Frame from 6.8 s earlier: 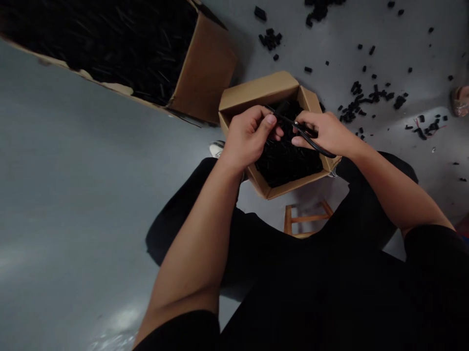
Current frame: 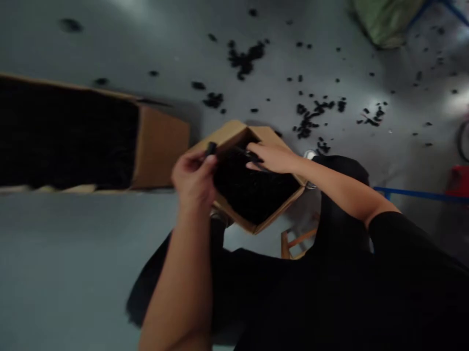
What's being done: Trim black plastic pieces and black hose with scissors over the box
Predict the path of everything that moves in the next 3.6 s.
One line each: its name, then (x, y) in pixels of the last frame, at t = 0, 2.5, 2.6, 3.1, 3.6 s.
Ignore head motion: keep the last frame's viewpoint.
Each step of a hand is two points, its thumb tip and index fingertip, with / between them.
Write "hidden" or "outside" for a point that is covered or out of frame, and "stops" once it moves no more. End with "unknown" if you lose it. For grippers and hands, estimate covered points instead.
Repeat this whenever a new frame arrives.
black scissors: (251, 156) (236, 191) (234, 194) (284, 218) (297, 203)
small black plastic piece: (211, 149) (224, 191) (224, 202) hidden hidden
left hand: (214, 149)/(206, 151) (230, 197)/(231, 200) (230, 209)/(225, 207) (231, 205)/(226, 198) (259, 183)/(260, 180)
right hand: (245, 165)/(245, 157) (238, 197)/(231, 190) (238, 199)/(232, 194) (296, 213)/(295, 219) (290, 218)/(289, 228)

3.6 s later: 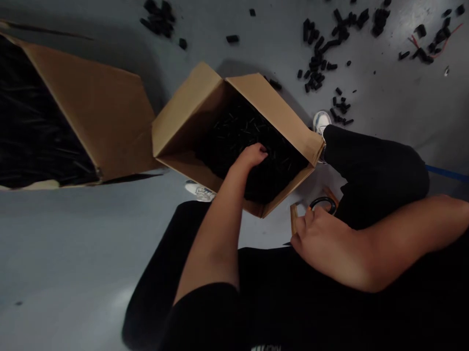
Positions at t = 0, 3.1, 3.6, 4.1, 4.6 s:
black scissors: (314, 209) (299, 207) (286, 202) (250, 164) (228, 174)
small black plastic piece: hidden hidden (195, 162) (170, 169) (170, 169)
right hand: (306, 237)/(304, 241) (292, 227)/(294, 223) (292, 207)/(286, 193) (248, 179)/(246, 162) (219, 196)/(228, 177)

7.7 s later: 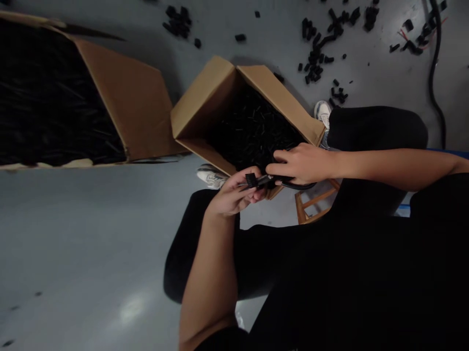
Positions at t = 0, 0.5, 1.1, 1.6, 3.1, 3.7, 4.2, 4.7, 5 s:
black scissors: (277, 179) (278, 177) (276, 165) (283, 159) (299, 162) (296, 151) (298, 156) (296, 156) (299, 163)
small black plastic piece: (251, 180) (254, 174) (247, 157) (240, 155) hidden hidden hidden hidden hidden
left hand: (257, 187)/(255, 187) (253, 180)/(260, 188) (233, 140)/(251, 173) (238, 148)/(238, 155) (225, 132)/(217, 120) (242, 179)/(243, 173) (279, 181)/(275, 179) unknown
right hand: (276, 179)/(269, 169) (277, 185)/(275, 178) (272, 176)/(273, 167) (279, 174)/(280, 167) (305, 160)/(294, 157) (303, 151)/(295, 144) (306, 150)/(298, 150) (307, 152)/(296, 152) (305, 157)/(295, 157)

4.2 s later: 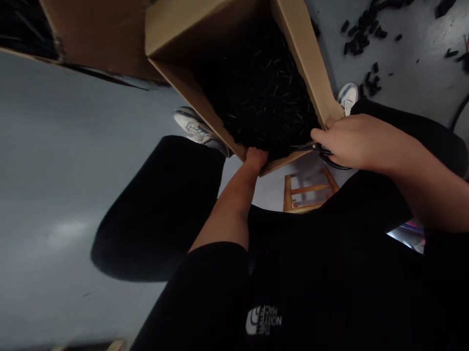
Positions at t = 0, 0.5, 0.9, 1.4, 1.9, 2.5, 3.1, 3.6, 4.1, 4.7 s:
black scissors: (318, 148) (316, 148) (316, 157) (299, 161) (307, 153) (302, 140) (293, 117) (273, 96) (244, 96) (272, 94)
small black plastic piece: hidden hidden hidden hidden (214, 85) (203, 95) (221, 113) (193, 44) (218, 64) (220, 80)
right hand: (333, 146)/(318, 140) (332, 149)/(316, 143) (327, 153)/(313, 148) (328, 163)/(307, 158) (317, 152)/(304, 143) unknown

